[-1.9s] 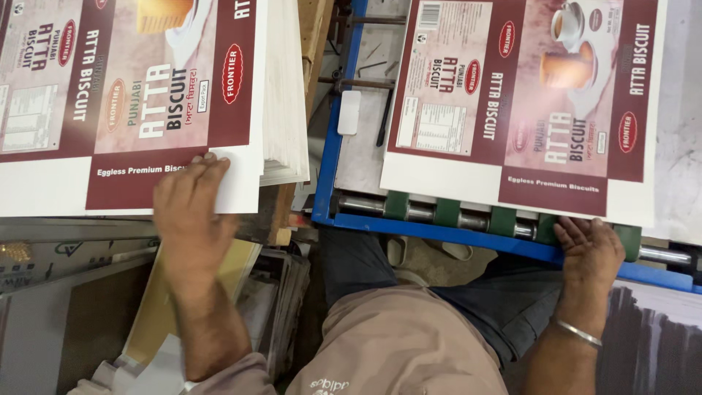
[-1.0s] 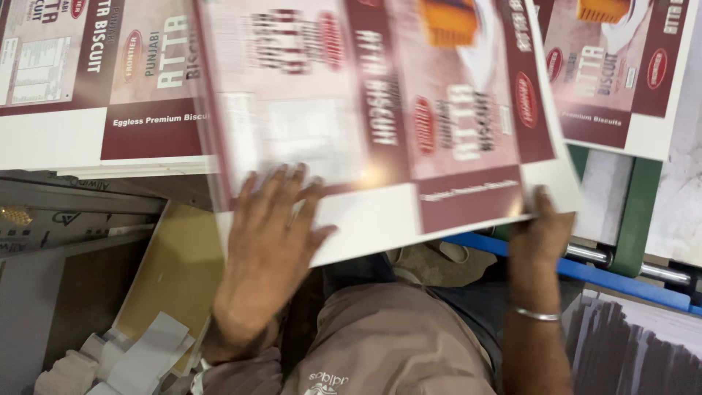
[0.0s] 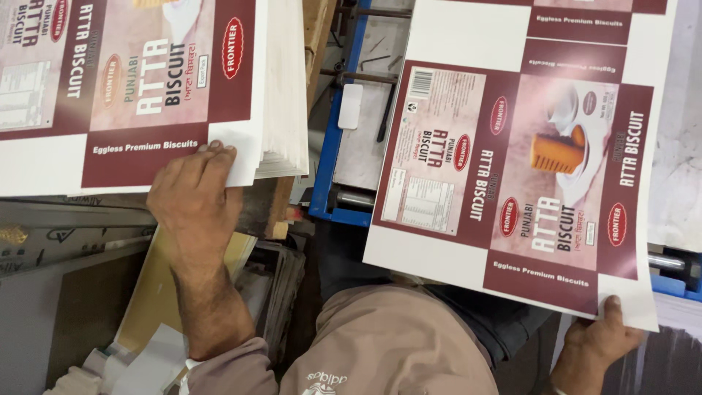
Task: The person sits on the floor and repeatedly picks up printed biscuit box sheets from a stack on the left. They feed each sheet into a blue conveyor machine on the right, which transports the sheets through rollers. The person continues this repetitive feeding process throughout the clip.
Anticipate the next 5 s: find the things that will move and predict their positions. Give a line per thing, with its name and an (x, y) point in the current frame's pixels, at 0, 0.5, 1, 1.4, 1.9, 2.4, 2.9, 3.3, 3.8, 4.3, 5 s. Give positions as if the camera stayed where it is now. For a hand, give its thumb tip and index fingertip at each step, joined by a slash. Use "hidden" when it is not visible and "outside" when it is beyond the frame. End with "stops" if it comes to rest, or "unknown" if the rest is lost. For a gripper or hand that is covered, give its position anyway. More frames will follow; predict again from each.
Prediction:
printed biscuit box sheet: (524, 162) (540, 134) (542, 85) (552, 40) (552, 40) (552, 40) (552, 40) (552, 40) hidden hidden hidden
printed biscuit box sheet: (110, 64) (120, 63) (115, 59) (94, 58) (263, 98) (524, 105) (528, 150) (533, 144) (539, 94) (551, 51) (551, 51)
printed biscuit box sheet: hidden hidden hidden (215, 108) (215, 108) (103, 69) (109, 66) (116, 55) (113, 52) (93, 55) (430, 89)
left hand: (229, 167)/(231, 150) (227, 170)/(229, 157) (217, 189)/(205, 151) (153, 154)/(149, 125) (389, 246)/(375, 190) (240, 165)/(234, 129) (224, 169)/(229, 145) (220, 168)/(229, 146) (229, 173)/(230, 147) (163, 137)/(160, 115) (281, 183)/(242, 129)
right hand: (617, 297)/(628, 284) (637, 254)/(645, 248) (609, 238)/(601, 233) (549, 217)/(544, 206) (460, 184)/(460, 160) (632, 219)/(651, 214) (635, 288)/(647, 283) (637, 275)/(650, 265) (609, 223)/(608, 217) (551, 216)/(546, 204) (584, 191)/(600, 175)

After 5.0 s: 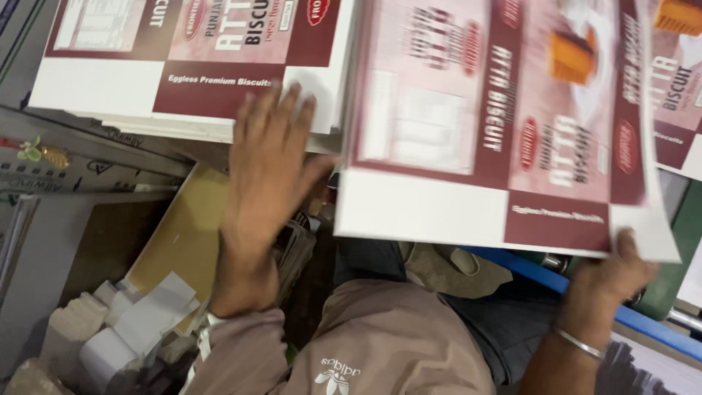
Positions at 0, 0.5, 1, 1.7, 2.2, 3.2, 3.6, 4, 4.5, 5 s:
printed biscuit box sheet: (505, 99) (602, 151) (605, 180) (638, 117) outside outside outside outside hidden hidden
printed biscuit box sheet: (186, 38) (217, 36) (228, 12) (231, 10) (217, 13) (594, 119) (607, 156) (609, 175) (630, 125) (671, 63)
printed biscuit box sheet: hidden hidden hidden hidden (315, 88) (209, 14) (219, 16) (219, 4) (219, 9) (228, 10)
left hand: (338, 163)/(315, 103) (313, 129)/(315, 98) (309, 142)/(309, 115) (295, 164)/(297, 123) (251, 120)/(255, 95) (307, 142)/(312, 109) (306, 150)/(318, 115) (299, 135)/(300, 107) (299, 142)/(297, 119) (276, 145)/(282, 107)
right hand: (628, 232)/(648, 219) (679, 314)/(697, 311) (646, 339)/(667, 325) (652, 279)/(649, 276) (591, 251)/(587, 241) (664, 252)/(684, 248) (669, 307)/(682, 308) (647, 333)/(655, 321) (653, 265)/(653, 265) (613, 271)/(604, 262)

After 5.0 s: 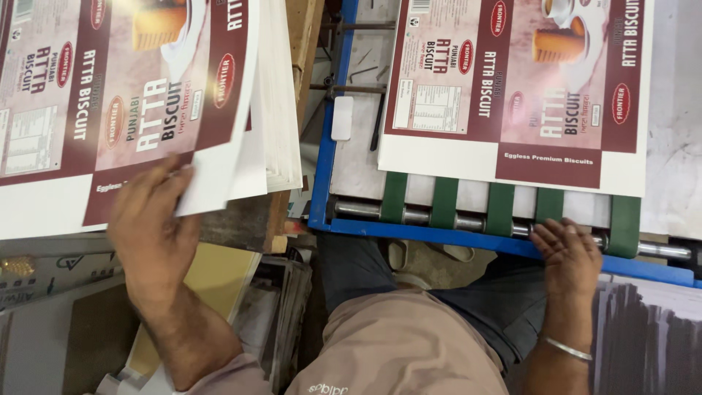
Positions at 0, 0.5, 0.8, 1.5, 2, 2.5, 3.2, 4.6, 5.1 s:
printed biscuit box sheet: (115, 93) (109, 104) (258, 109) (533, 106) (516, 149) (519, 99) (515, 57) (515, 57) hidden
printed biscuit box sheet: (248, 165) (248, 165) (248, 165) (88, 104) (104, 94) (98, 91) (98, 89) (504, 135) (511, 126)
printed biscuit box sheet: hidden hidden hidden hidden hidden hidden (230, 151) (101, 95) (109, 92)
left hand: (204, 204)/(195, 169) (229, 198)/(216, 163) (380, 261)/(367, 210) (230, 194)/(230, 164) (225, 194)/(229, 169) (230, 201)/(229, 176) (176, 187)/(171, 161) (231, 201)/(220, 165) (235, 195)/(222, 172)
right hand: (571, 228)/(563, 220) (465, 206)/(454, 185) (430, 196)/(426, 174) (637, 219)/(654, 215) (626, 272)/(634, 260) (613, 204)/(616, 201) (541, 206)/(536, 195) (631, 261)/(643, 251) (631, 240)/(642, 232)

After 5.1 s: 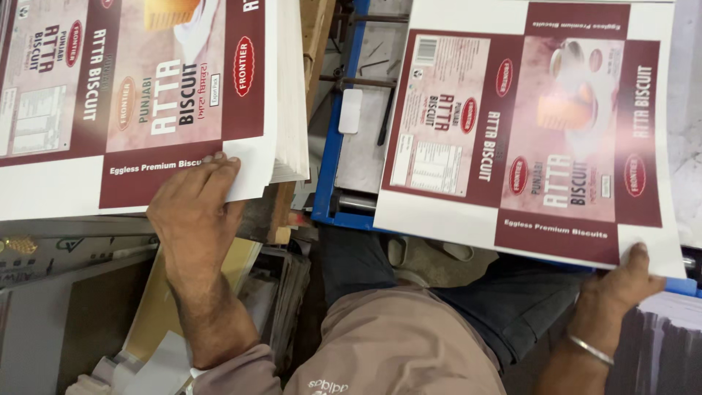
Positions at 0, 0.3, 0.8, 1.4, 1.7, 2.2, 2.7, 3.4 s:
printed biscuit box sheet: (529, 126) (538, 103) (535, 50) (535, 50) (535, 50) (535, 50) (535, 50) hidden
printed biscuit box sheet: (126, 77) (124, 74) (119, 77) (256, 96) (356, 103) (542, 109) (524, 148) (528, 73)
printed biscuit box sheet: hidden hidden hidden (13, 104) (13, 104) (107, 86) (118, 75) (114, 80)
left hand: (246, 185)/(234, 161) (248, 199)/(236, 163) (215, 179)/(208, 153) (393, 240)/(385, 184) (319, 246)/(303, 204) (236, 189)/(237, 159) (238, 189)/(227, 155) (235, 210)/(226, 166)
right hand: (639, 247)/(651, 240) (630, 218)/(636, 216) (591, 234)/(586, 227) (419, 209)/(410, 184) (536, 178)/(548, 157) (647, 232)/(663, 224) (632, 275)/(644, 257) (601, 220)/(594, 213)

